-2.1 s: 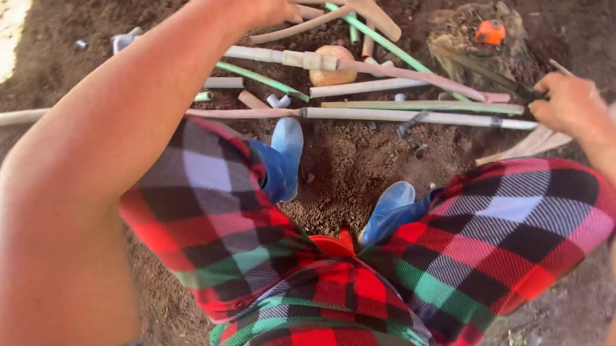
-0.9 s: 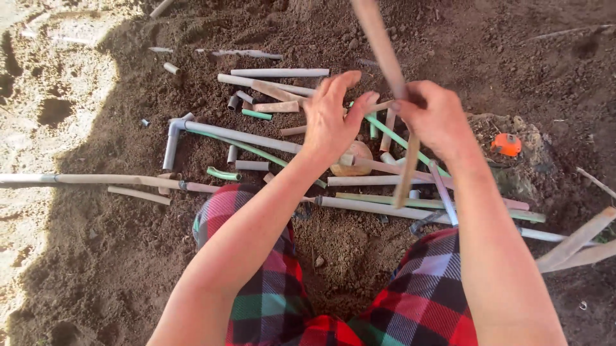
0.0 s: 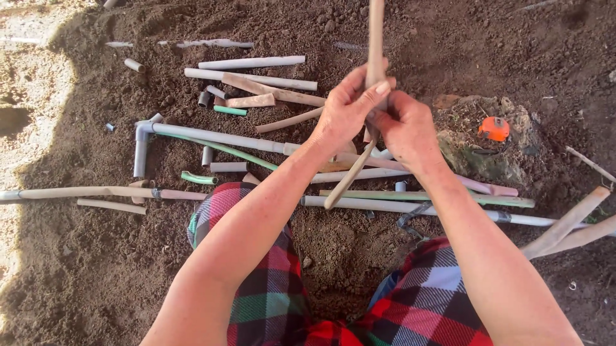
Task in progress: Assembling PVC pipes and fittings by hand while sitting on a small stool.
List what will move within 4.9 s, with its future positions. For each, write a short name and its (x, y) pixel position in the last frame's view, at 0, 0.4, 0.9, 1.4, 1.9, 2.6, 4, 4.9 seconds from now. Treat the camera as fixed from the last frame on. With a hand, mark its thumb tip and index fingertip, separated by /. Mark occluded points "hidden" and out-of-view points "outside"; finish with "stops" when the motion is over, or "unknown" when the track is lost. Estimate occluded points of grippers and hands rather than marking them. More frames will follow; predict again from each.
bent tan hose piece: (374, 101) (394, 108) (395, 114) (397, 117) (390, 120) (391, 120) (385, 136) (389, 143)
left hand: (388, 90)/(388, 61) (402, 130)/(396, 114) (394, 128)/(388, 129) (409, 140)/(402, 123) (398, 129)/(386, 130) (401, 128)/(393, 122) (390, 133)/(392, 133) (400, 128)/(387, 134)
right hand: (371, 113)/(373, 117) (388, 112)/(395, 92) (385, 112)/(395, 107) (385, 121)/(395, 102) (379, 118)/(390, 108) (385, 115)/(391, 103) (377, 124)/(385, 112) (389, 107)/(392, 96)

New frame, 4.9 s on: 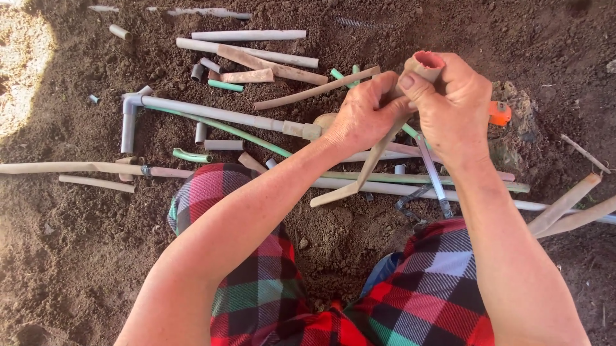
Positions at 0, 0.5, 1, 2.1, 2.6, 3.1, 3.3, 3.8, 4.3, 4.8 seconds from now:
bent tan hose piece: (400, 115) (371, 99) (366, 106) (401, 83) (373, 83) (375, 86) (379, 87) (354, 94) (366, 82) (369, 85)
left hand: (413, 100)/(399, 107) (379, 38)/(382, 40) (385, 41)/(384, 61) (410, 85)/(405, 85) (378, 47)/(384, 46) (383, 58)/(383, 75) (391, 55)/(377, 74) (340, 15)/(348, 25) (373, 42)/(371, 47) (376, 54)/(378, 48)
right hand: (404, 76)/(409, 64) (365, 109)/(367, 91) (359, 99)/(363, 101) (417, 63)/(412, 67) (368, 96)/(364, 90) (365, 102)/(367, 101) (368, 94)/(370, 99) (347, 121)/(352, 119) (358, 97)/(357, 88) (359, 88)/(367, 112)

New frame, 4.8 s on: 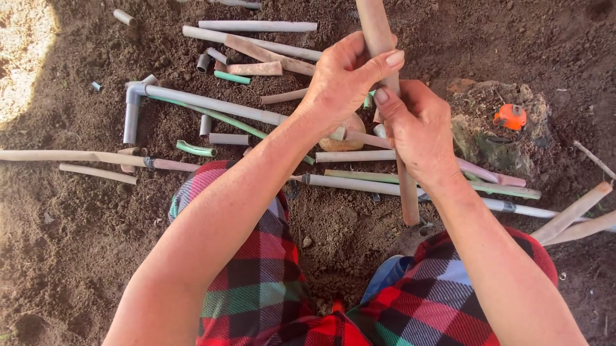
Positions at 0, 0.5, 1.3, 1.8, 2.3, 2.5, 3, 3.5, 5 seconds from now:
bent tan hose piece: (389, 86) (388, 76) (388, 83) (392, 81) (383, 71) (396, 62) (381, 54) (398, 58) (396, 54)
left hand: (399, 54)/(399, 47) (396, 36)/(383, 40) (399, 60)/(388, 66) (404, 62)/(394, 59) (398, 55)/(390, 52) (417, 73)/(398, 71) (401, 48)/(385, 50) (413, 77)/(394, 78) (409, 87)/(391, 70)
right hand: (379, 89)/(385, 115) (385, 89)/(376, 94) (381, 92)/(372, 105) (381, 101)/(383, 107) (382, 104)/(374, 103) (391, 100)/(387, 104) (381, 118)/(378, 115) (385, 108)/(385, 116) (375, 122)/(379, 123)

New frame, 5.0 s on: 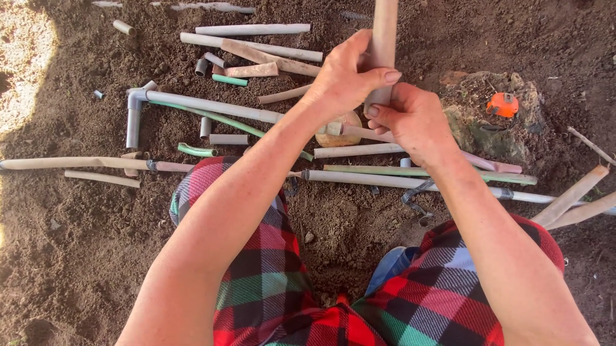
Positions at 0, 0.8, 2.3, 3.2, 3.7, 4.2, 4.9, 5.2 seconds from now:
bent tan hose piece: (383, 43) (424, 57) (393, 67) (410, 75) (413, 73) (404, 67) (426, 64) (419, 70)
left hand: (397, 74)/(380, 59) (409, 103)/(394, 98) (406, 94)/(397, 83) (401, 118)/(394, 103) (414, 103)/(415, 76) (413, 87)/(412, 69) (408, 97)/(409, 83) (403, 103)/(401, 94)
right hand: (367, 110)/(371, 111) (397, 83)/(398, 70) (420, 91)/(420, 64) (390, 96)/(395, 80) (387, 92)/(390, 76) (376, 99)/(379, 76) (395, 84)/(407, 75) (392, 89)/(399, 83)

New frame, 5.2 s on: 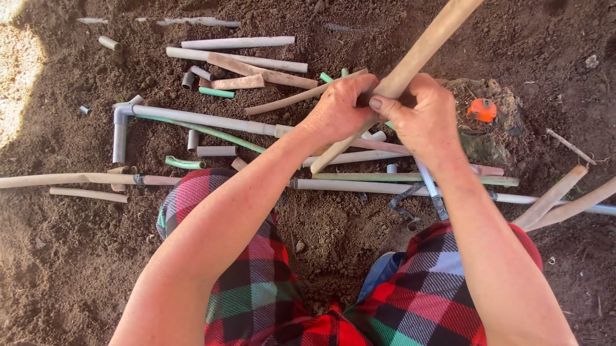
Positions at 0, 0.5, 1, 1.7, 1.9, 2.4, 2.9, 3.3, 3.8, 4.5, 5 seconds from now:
bent tan hose piece: (398, 79) (406, 79) (402, 82) (407, 83) (416, 86) (399, 84) (330, 90) (287, 81) (304, 49) (301, 60) (273, 96)
left hand: (385, 111)/(383, 102) (397, 107)/(388, 103) (385, 126)/(378, 115) (396, 108)/(389, 105) (402, 121)/(397, 103) (397, 105)/(386, 98) (280, 40)/(271, 46) (285, 37)/(271, 66) (298, 42)/(283, 34) (307, 43)/(300, 39) (300, 38)/(294, 46)
right hand: (373, 98)/(380, 92) (383, 93)/(391, 83) (383, 95)/(394, 73) (377, 90)/(392, 87) (407, 77)/(411, 67) (382, 79)/(389, 69) (325, 144)/(328, 133) (356, 141)/(363, 121) (316, 145)/(328, 114) (305, 150)/(317, 133) (271, 97)/(271, 81)

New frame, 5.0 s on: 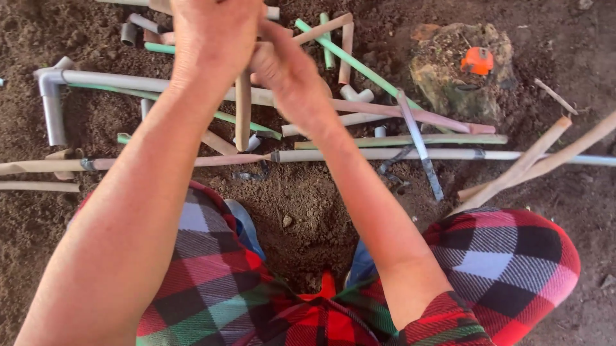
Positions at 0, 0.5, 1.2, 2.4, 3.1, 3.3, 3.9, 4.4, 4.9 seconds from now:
bent tan hose piece: (244, 53) (400, 67) (479, 122) stops
saw blade with black taped handle: (420, 144) (420, 144) (407, 119) (327, 56) (271, 154) (266, 137) stops
gray PVC pipe assembly with elbow and pink hose: (262, 97) (262, 97) (262, 97) (262, 97) (262, 97) (262, 97) (262, 97) (238, 92) (333, 72)
left hand: outside (319, 51)/(297, 64) (314, 111)/(309, 64) (336, 87)/(332, 84) (304, 132)/(297, 109) (314, 141)/(313, 129) (354, 178)/(344, 137) (338, 180)/(323, 126) (270, 122)/(268, 54)
right hand: (247, 59)/(243, 35) (379, 73)/(377, 79) (426, 138)/(418, 134) (335, 108)/(343, 61) (293, 169)/(292, 159) (312, 134)/(316, 115) (295, 105)/(297, 80) (305, 108)/(310, 90) (383, 86)/(398, 64)

